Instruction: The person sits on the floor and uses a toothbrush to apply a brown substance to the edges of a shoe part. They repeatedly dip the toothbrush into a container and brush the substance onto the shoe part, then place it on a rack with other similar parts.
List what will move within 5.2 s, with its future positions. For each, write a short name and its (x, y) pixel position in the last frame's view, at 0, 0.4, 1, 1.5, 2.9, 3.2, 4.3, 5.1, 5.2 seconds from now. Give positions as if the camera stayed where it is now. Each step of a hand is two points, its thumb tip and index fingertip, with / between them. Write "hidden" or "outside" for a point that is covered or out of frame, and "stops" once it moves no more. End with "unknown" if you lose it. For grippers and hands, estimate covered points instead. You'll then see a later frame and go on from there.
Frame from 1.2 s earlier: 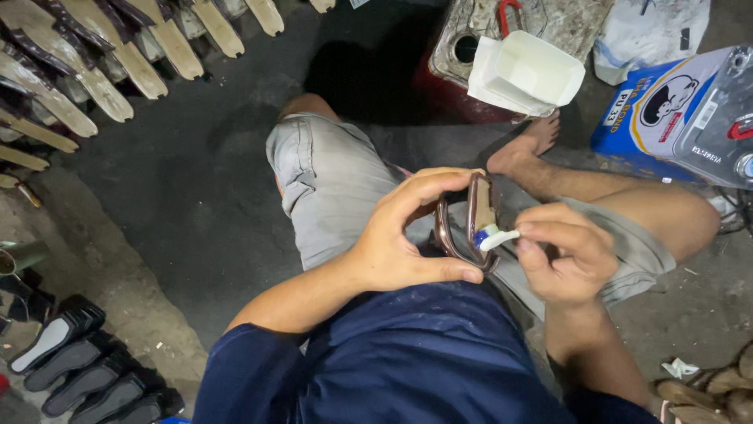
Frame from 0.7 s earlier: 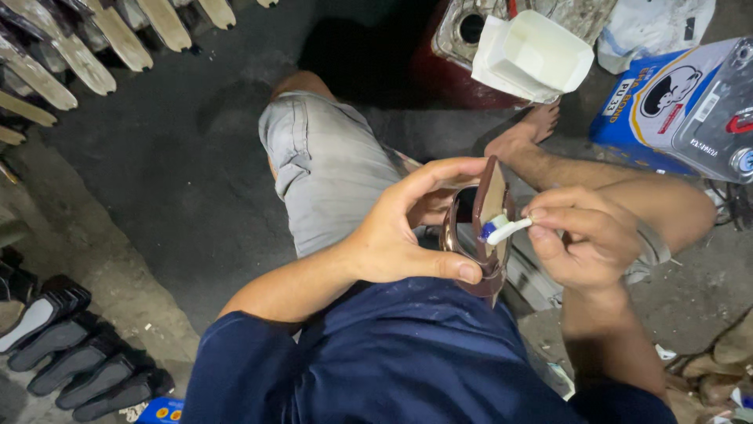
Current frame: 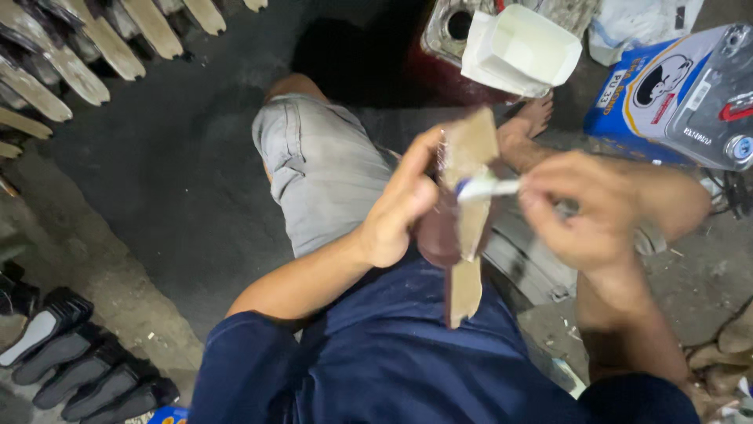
brown strapped sandal upper with tan insole: (464, 214) (436, 198) (434, 197) (446, 205) (469, 236) (467, 233) (461, 221) stops
white and blue toothbrush: (515, 186) (496, 203) (567, 74) (518, 187) (527, 218) (522, 215) (514, 231) (511, 219) (513, 229)
left hand: (429, 185)/(456, 130) (395, 133)/(448, 123) (401, 154)/(423, 127) (424, 192)/(428, 126) (455, 265)/(459, 182) (451, 257)/(453, 172) (439, 214)/(427, 143) (434, 198)/(419, 133) (430, 196)/(415, 133)
right hand: (530, 201)/(536, 194) (524, 196)/(524, 185) (578, 67)/(580, 64) (518, 186)/(518, 174) (532, 214)/(534, 203) (530, 212)/(536, 201) (520, 226)/(527, 218) (516, 216)/(525, 211) (516, 223)/(525, 216)

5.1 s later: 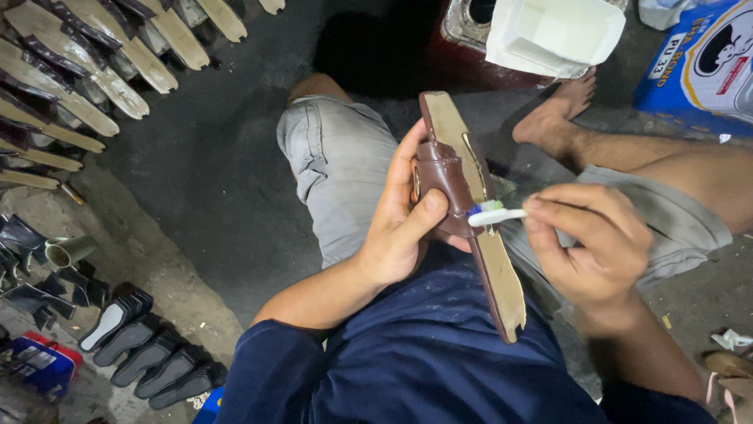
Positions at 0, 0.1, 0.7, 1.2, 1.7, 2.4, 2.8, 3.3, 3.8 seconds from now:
brown strapped sandal upper with tan insole: (468, 214) (464, 214) (460, 206) (462, 210) (465, 211) (461, 183) (516, 144) (447, 121) (438, 159)
white and blue toothbrush: (525, 213) (526, 224) (528, 225) (530, 225) (534, 229) (578, 293) (617, 205) (594, 32) (624, 105)
left hand: (436, 196)/(424, 122) (432, 194)/(419, 122) (426, 196)/(408, 120) (431, 198)/(413, 123) (435, 200)/(416, 124) (412, 153)/(411, 107) (483, 182)/(452, 98) (459, 160)/(423, 93) (453, 170)/(419, 145)
right hand: (531, 209)/(539, 205) (531, 217)/(539, 211) (536, 227)/(539, 215) (533, 220)/(541, 213) (536, 221)/(547, 214) (516, 273)/(545, 239) (558, 170)/(590, 162) (600, 37)/(600, 27) (612, 100)/(616, 98)

